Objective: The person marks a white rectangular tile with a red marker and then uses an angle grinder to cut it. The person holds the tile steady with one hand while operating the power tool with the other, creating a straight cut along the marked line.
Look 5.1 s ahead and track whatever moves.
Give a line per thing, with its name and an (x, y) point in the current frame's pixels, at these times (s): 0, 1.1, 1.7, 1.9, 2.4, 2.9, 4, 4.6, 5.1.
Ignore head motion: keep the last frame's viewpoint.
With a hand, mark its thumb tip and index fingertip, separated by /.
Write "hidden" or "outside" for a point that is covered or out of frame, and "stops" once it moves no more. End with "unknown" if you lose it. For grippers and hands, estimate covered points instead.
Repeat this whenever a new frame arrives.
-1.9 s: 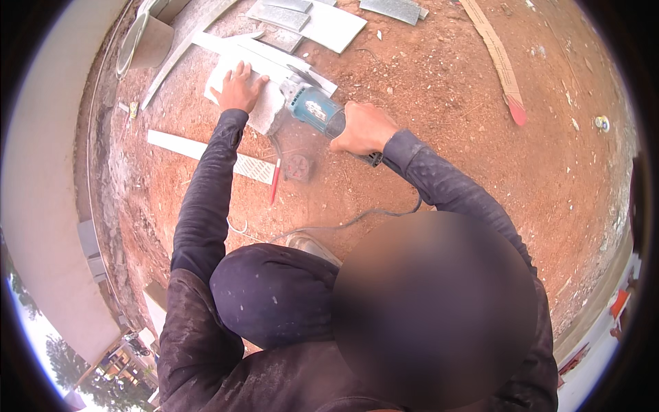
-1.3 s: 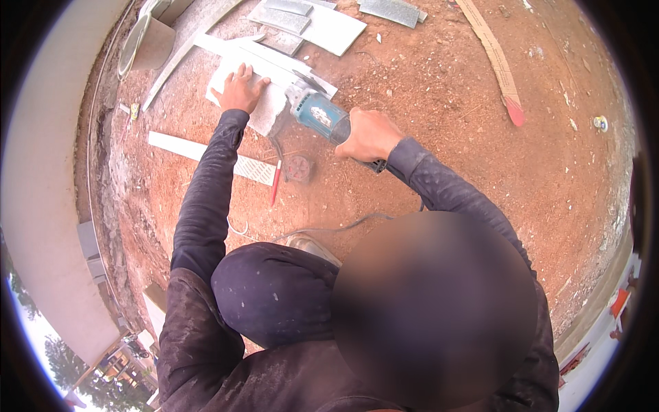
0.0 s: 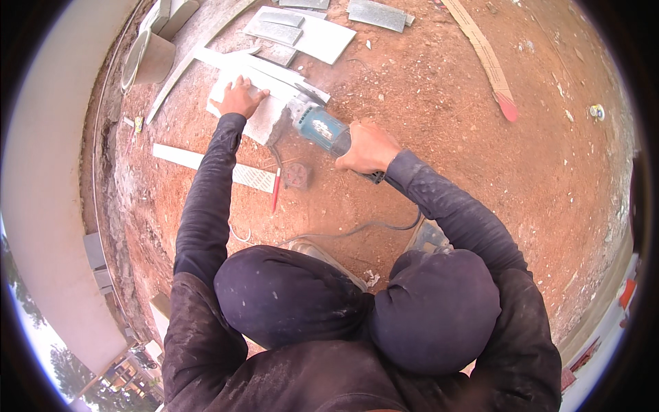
teal angle grinder: (324, 131) (321, 131) (359, 129) (392, 101) (456, 76) (407, 2) (377, 8) (286, 17) (223, 48)
long white tile strip: (257, 75) (259, 75) (262, 78) (249, 74) (234, 68) (234, 68) (248, 55) (248, 52) (259, 57)
narrow pointed white tile offcut: hidden (290, 77) (290, 77) (290, 77) (302, 74) (313, 63) (318, 48) stops
left hand: (268, 93)/(248, 80) (268, 93)/(247, 79) (270, 88)/(254, 77) (301, 102)/(290, 79) (307, 83)/(308, 79) (319, 70)/(323, 66) (299, 69)/(268, 65) (295, 84)/(271, 74) (301, 101)/(278, 79)
right hand: (342, 165)/(359, 139) (343, 166)/(354, 146) (371, 168)/(386, 144) (397, 145)/(409, 134) (451, 129)/(462, 123) (408, 37)/(418, 35) (376, 33)/(386, 35) (287, 41)/(306, 31) (228, 67)/(243, 54)

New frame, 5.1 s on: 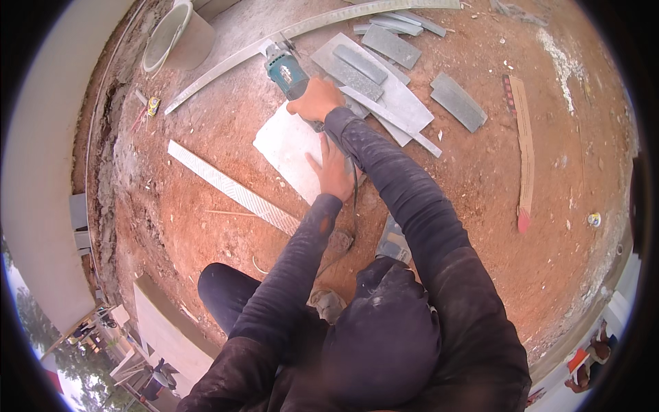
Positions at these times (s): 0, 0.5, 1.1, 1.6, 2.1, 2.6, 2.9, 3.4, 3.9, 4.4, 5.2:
teal angle grinder: (291, 79) (286, 82) (288, 83) (291, 85) (290, 85) (293, 87) (293, 89) (295, 90) (297, 94) (301, 97) (304, 101)
long white tile strip: (336, 115) (323, 98) (307, 78) (306, 78) (306, 78) (308, 80) (309, 82) (310, 84) (271, 59) stops
right hand: (294, 110)/(311, 94) (288, 112)/(307, 95) (296, 114)/(311, 99) (298, 118)/(313, 104) (297, 117)/(312, 104) (300, 120)/(315, 105) (303, 123)/(316, 108) (305, 124)/(320, 109) (308, 127)/(322, 113) (310, 130)/(325, 116) (316, 133)/(330, 118)

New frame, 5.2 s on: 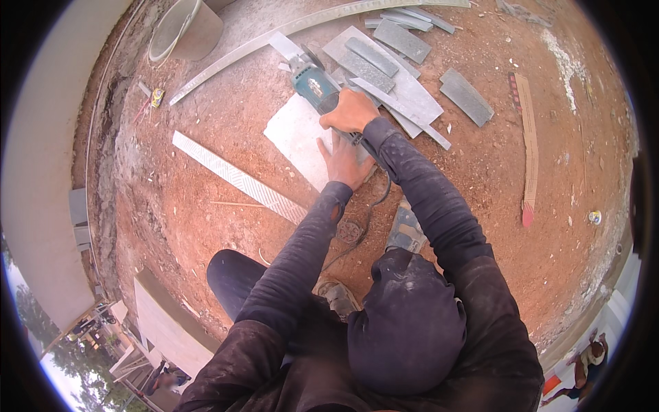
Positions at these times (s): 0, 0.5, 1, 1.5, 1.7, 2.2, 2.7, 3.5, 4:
teal angle grinder: (318, 91) (321, 93) (324, 97) (329, 101) (330, 104) (314, 99) (297, 104) (429, 87) (440, 85)
long white tile strip: (289, 49) (290, 50) (290, 52) (293, 53) (294, 53) (336, 95) (361, 102) (349, 93) (353, 87)
left hand: (374, 156)/(355, 129) (374, 157)/(351, 128) (375, 155)/(352, 130) (375, 156)/(354, 133) (374, 158)/(354, 136) (361, 161)/(347, 142) (384, 169)/(377, 153) (412, 164)/(388, 165) (419, 149)/(409, 158)
right hand: (330, 123)/(343, 109) (331, 126)/(344, 110) (335, 130)/(349, 116) (336, 138)/(355, 117) (338, 139)/(357, 120) (329, 135)/(342, 114) (311, 142)/(329, 119) (421, 117)/(432, 114) (430, 114)/(438, 111)

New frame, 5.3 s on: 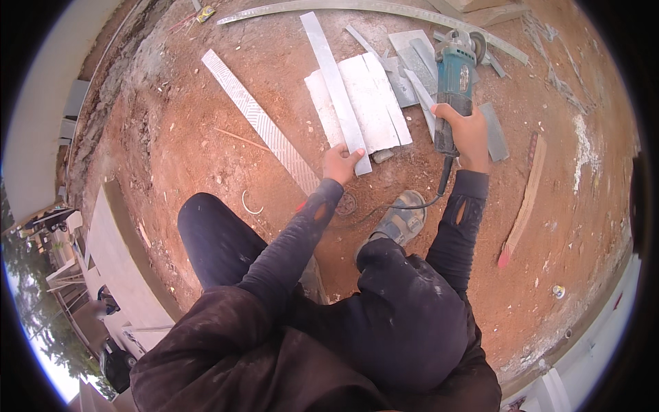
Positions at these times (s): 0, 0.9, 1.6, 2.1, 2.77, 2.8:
teal angle grinder: (454, 87) (368, 56) (307, 30) (305, 23) stops
long white tile strip: (339, 91) (335, 82) (327, 99) (330, 100) (334, 104) (334, 104)
left hand: (362, 154)/(355, 150) (364, 165)/(342, 127) (344, 168)/(340, 134) (343, 166)/(340, 137) (353, 166)/(343, 136) (354, 166)/(344, 135)
right hand: (437, 108)/(444, 107) (357, 83)/(379, 76) (296, 50)/(318, 46) (294, 44)/(314, 37) stops

